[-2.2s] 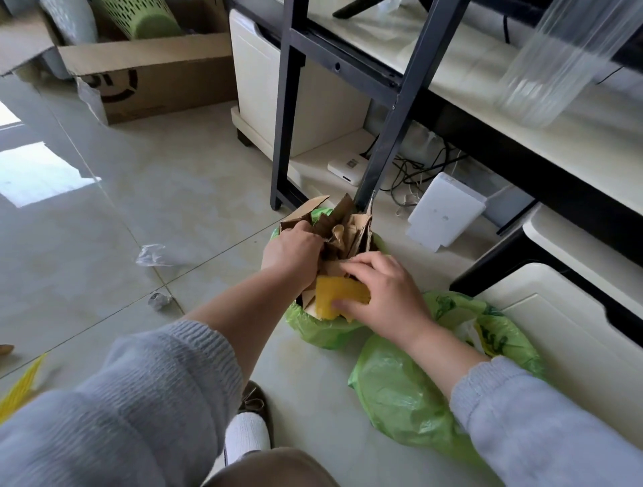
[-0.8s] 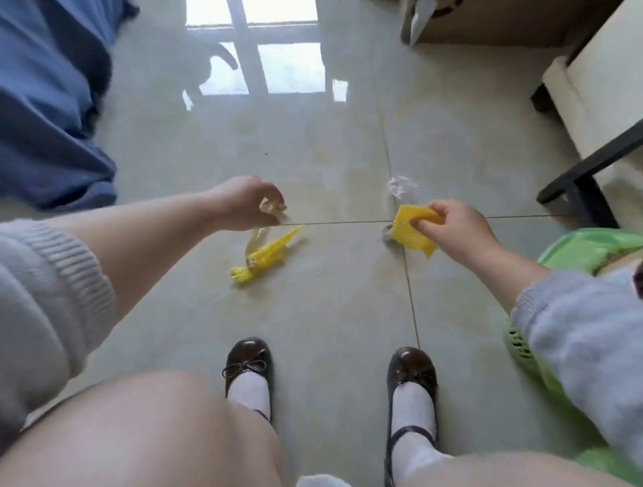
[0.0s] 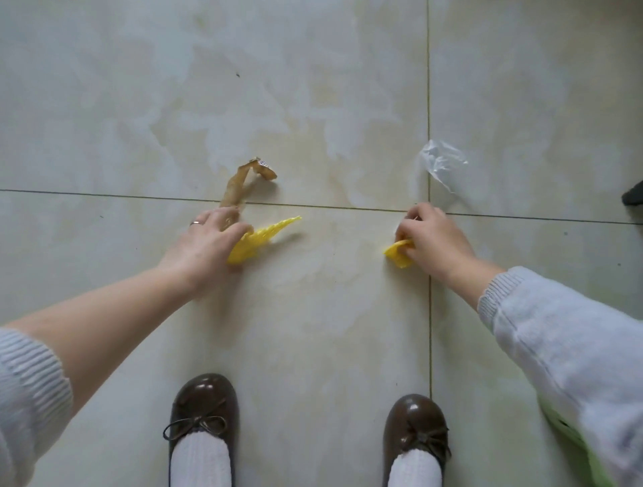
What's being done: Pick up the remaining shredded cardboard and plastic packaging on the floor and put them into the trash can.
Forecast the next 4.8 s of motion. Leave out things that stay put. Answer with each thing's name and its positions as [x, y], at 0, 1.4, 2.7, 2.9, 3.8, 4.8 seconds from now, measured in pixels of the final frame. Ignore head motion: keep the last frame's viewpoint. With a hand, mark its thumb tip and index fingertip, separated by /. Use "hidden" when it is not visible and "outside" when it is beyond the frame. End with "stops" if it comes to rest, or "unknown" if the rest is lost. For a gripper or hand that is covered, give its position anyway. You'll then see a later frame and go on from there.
short wide yellow plastic piece: [400, 253] [425, 232] outside outside outside outside
long jagged yellow plastic strip: [255, 239] [327, 221] outside outside outside outside
clear plastic wrapper: [441, 161] [431, 200] outside outside hidden hidden
left hand: [239, 266]/[248, 227] [340, 229]/[326, 230] outside outside outside outside
right hand: [407, 246]/[399, 238] [425, 223]/[433, 221] outside outside outside outside

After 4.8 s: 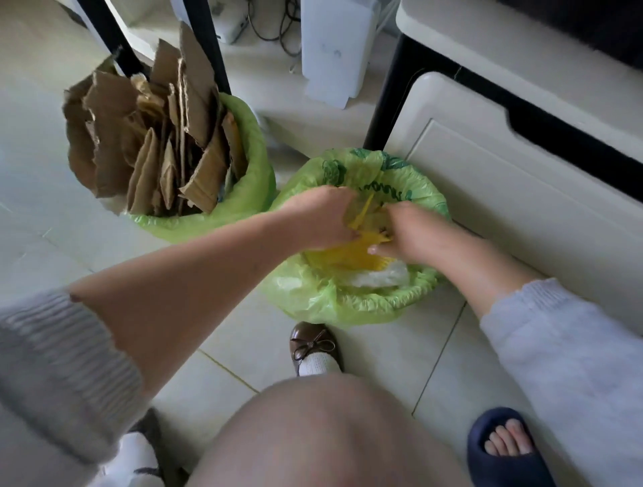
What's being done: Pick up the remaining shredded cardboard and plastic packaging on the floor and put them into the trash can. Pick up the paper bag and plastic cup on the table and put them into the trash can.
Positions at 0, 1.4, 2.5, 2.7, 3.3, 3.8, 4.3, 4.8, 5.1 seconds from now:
long jagged yellow plastic strip: [362, 213] [344, 218] stops
left hand: [361, 232]/[353, 208] outside unknown
right hand: [365, 253]/[379, 224] outside unknown

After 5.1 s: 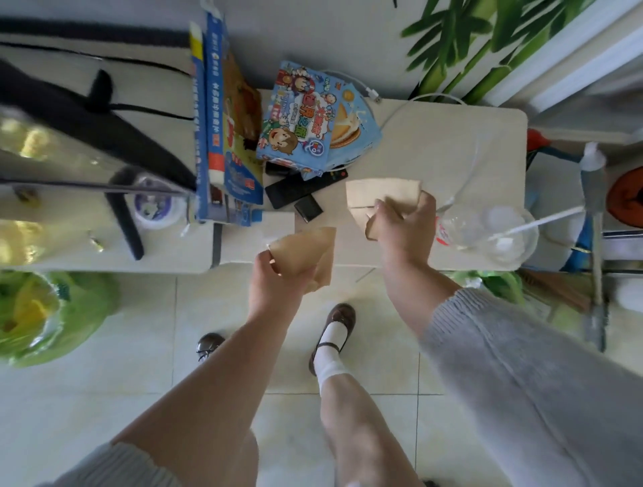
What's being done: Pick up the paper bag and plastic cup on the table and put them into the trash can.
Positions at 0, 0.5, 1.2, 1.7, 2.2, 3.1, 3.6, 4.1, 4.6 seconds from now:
flattened brown paper cup: [304, 257] [22, 395] outside outside outside outside outside outside hidden
flattened brown paper cup: [381, 203] [149, 342] outside outside outside outside outside outside hidden
left hand: [313, 263]/[280, 248] [47, 405]/[11, 391] outside outside outside outside outside outside outside
right hand: [382, 197]/[411, 190] [135, 340]/[182, 315] outside outside outside outside outside outside outside

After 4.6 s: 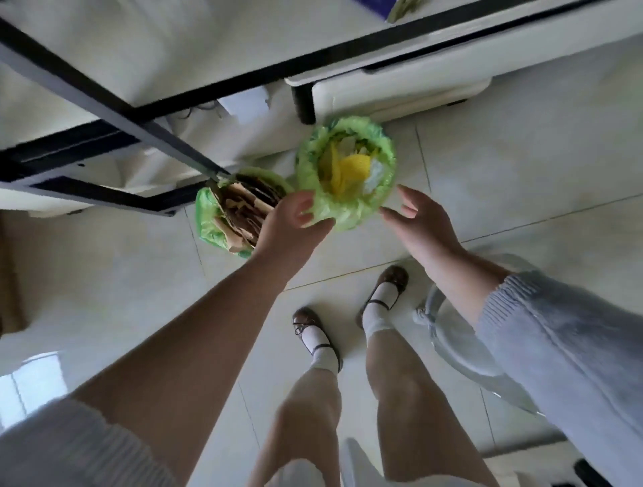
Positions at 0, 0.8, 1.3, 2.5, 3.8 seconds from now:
clear bottle with red label: hidden outside outside outside [416, 186]
clear plastic cup with straw: hidden outside outside outside [463, 85]
left hand: [334, 217]/[316, 190] outside outside outside [461, 146]/[394, 186]
right hand: [376, 205]/[396, 181] outside outside outside [513, 93]/[445, 22]

